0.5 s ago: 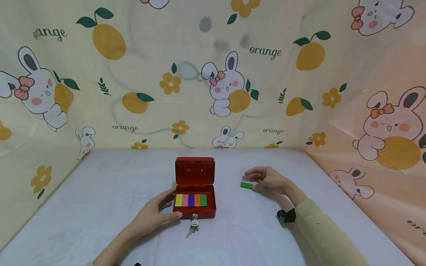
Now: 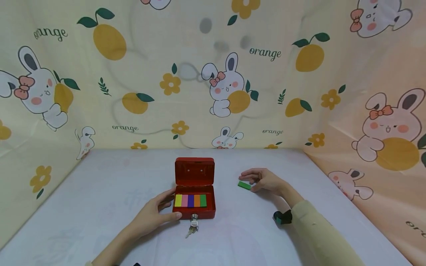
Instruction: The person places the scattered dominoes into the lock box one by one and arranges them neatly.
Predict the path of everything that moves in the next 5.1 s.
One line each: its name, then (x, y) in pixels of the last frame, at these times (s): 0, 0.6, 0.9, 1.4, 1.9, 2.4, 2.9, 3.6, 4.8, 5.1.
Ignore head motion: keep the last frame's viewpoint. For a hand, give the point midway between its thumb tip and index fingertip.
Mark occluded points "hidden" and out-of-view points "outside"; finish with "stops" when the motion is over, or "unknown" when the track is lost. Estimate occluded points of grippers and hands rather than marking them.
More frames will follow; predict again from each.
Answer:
green domino: (244, 185) (243, 186) (243, 187) (243, 187) (244, 187) (244, 184) (238, 185) (213, 193) (207, 200) (209, 200)
right hand: (249, 182) (247, 184) (247, 184) (247, 183) (248, 183) (248, 183) (240, 184) (216, 192) (208, 200) (208, 200)

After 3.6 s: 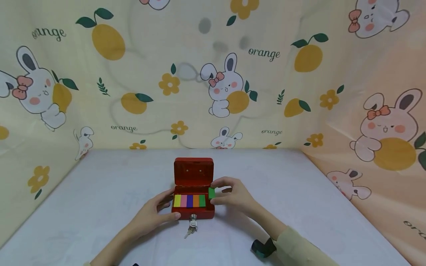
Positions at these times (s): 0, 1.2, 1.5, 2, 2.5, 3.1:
green domino: (212, 194) (205, 200) stops
right hand: (215, 192) (207, 200) stops

